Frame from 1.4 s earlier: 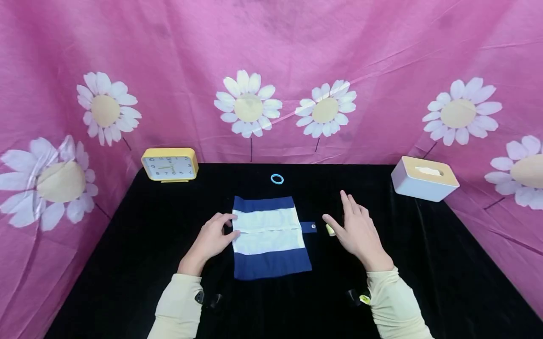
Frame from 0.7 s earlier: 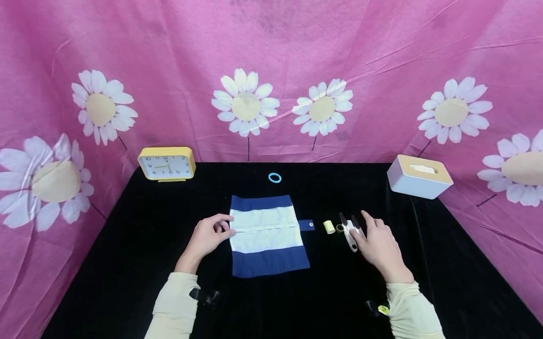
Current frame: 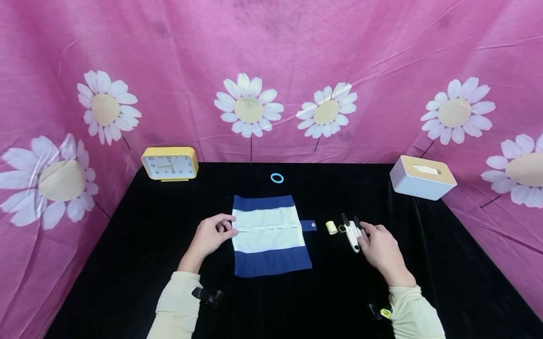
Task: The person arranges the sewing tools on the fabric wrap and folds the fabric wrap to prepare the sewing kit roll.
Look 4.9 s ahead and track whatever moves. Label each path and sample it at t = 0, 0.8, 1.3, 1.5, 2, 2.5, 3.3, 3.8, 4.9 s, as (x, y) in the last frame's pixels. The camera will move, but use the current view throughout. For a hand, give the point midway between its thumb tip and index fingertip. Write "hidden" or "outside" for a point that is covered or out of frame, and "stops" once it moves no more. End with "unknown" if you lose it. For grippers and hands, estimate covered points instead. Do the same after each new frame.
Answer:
cream thread snips with black cap: (361, 231) (363, 228) (348, 222) (339, 220) (317, 219) (303, 213) (292, 204) stops
right hand: (370, 231) (372, 230) (356, 223) (347, 221) (324, 216) (309, 210) (297, 201) (296, 204) (297, 206)

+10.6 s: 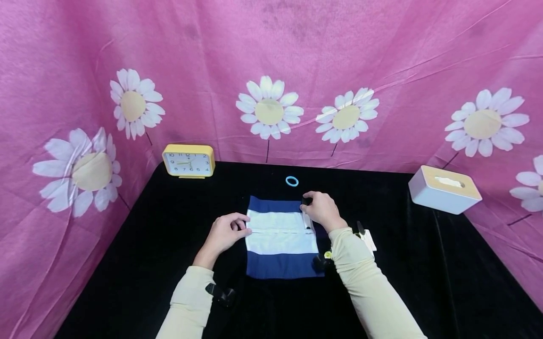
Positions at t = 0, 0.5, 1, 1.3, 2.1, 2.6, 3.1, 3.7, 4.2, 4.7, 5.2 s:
cream thread snips with black cap: (306, 217) (307, 219) (308, 223) (309, 225) (310, 230) (311, 234) (310, 233) (310, 234) stops
right hand: (308, 202) (308, 205) (309, 210) (310, 212) (311, 217) (312, 220) (312, 220) (313, 221) (312, 222) (312, 223) (313, 227)

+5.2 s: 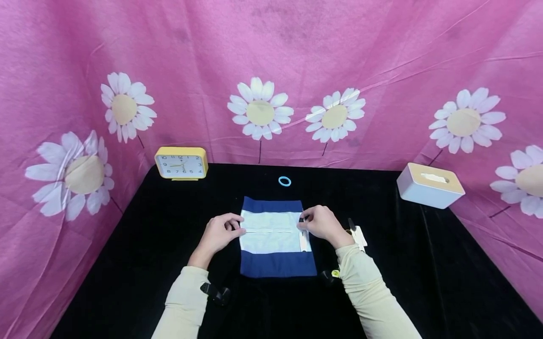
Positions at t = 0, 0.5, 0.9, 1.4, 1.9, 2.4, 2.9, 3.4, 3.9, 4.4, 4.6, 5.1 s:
small pale needle tube: (361, 236) (361, 236) (361, 236) (361, 236) (361, 236) (362, 236) (363, 236) (362, 235) (356, 234) (324, 228) (308, 226) (290, 218)
right hand: (304, 224) (305, 225) (305, 227) (342, 213) (370, 224) (365, 230) (365, 231) (367, 230) (364, 227) (332, 220) (316, 217) (297, 211)

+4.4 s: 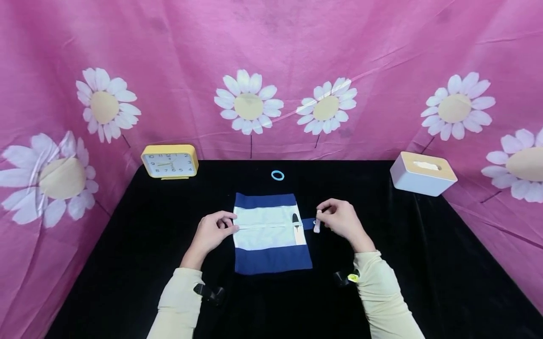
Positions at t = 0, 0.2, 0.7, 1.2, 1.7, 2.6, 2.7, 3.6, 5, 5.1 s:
small pale needle tube: (317, 222) (302, 220) (283, 213) (281, 213) (281, 215) (280, 218) (280, 218) (281, 222) stops
right hand: (326, 214) (309, 211) (290, 206) (288, 207) (286, 209) (285, 212) (285, 213) (284, 217) stops

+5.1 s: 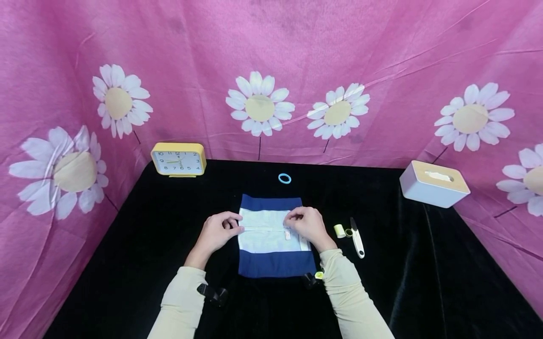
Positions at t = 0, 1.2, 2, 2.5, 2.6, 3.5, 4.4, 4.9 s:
right hand: (292, 223) (296, 214) (344, 218) (367, 218) (369, 218) (361, 224) (362, 222) (351, 215)

